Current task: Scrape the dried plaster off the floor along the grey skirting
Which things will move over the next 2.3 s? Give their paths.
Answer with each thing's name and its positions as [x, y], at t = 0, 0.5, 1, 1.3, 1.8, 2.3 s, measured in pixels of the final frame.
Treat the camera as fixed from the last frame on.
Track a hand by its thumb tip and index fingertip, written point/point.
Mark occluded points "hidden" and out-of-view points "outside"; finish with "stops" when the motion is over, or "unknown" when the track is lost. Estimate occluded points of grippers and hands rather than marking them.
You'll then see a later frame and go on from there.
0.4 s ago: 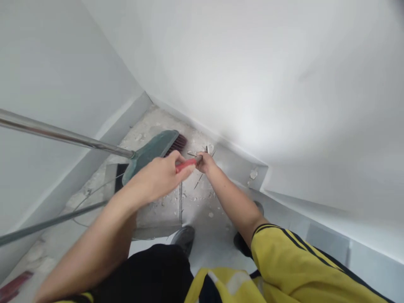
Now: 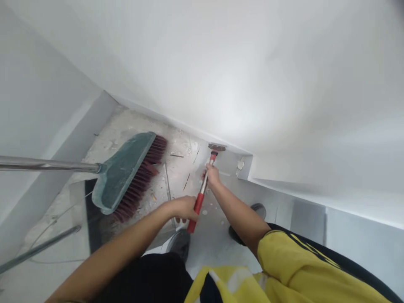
red-handled metal scraper: [204, 185] [230, 192] [246, 187] [224, 173] [223, 174] [187, 155]
left hand: [198, 221]/[196, 215] [231, 169]/[229, 176] [242, 162]/[242, 168] [219, 152]/[221, 157] [217, 151]/[219, 156] [178, 137]/[181, 139]
right hand: [208, 163]/[208, 167] [225, 184]/[227, 177] [247, 192]/[245, 199] [226, 180]/[226, 187] [226, 180]/[225, 187] [185, 156]/[187, 165]

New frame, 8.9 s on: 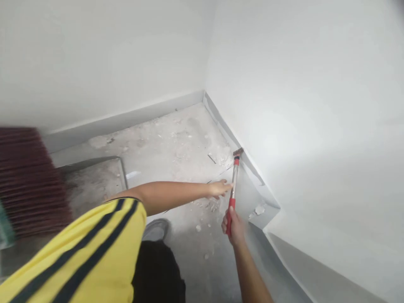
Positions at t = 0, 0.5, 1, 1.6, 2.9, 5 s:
red-handled metal scraper: [234, 189] [231, 184] [225, 169] [213, 148] [192, 118] [192, 121]
left hand: [232, 184]/[229, 184] [236, 185]/[232, 180] [230, 168]/[227, 166] [217, 149]/[215, 148] [198, 118]/[197, 119] [202, 125]/[200, 125]
right hand: [231, 206]/[228, 216] [226, 206]/[222, 214] [222, 189]/[219, 197] [209, 167]/[206, 174] [186, 129]/[184, 137] [185, 132]/[183, 139]

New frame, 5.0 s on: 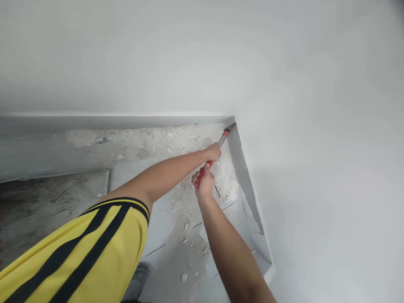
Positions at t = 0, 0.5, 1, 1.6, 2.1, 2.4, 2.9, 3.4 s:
red-handled metal scraper: [215, 152] [215, 151] [215, 154] [216, 153] [216, 149] [217, 162] [218, 156] [220, 175]
left hand: [224, 158]/[220, 155] [224, 156]/[220, 153] [225, 155]/[218, 152] [223, 153]/[219, 151] [223, 149]/[218, 147] [224, 162]/[221, 159] [225, 158]/[221, 155] [228, 176]/[224, 172]
right hand: [207, 165]/[201, 172] [207, 164]/[201, 171] [207, 163]/[201, 170] [207, 165]/[202, 171] [209, 161]/[204, 169] [209, 173]/[204, 180] [209, 170]/[205, 177] [212, 191]/[208, 199]

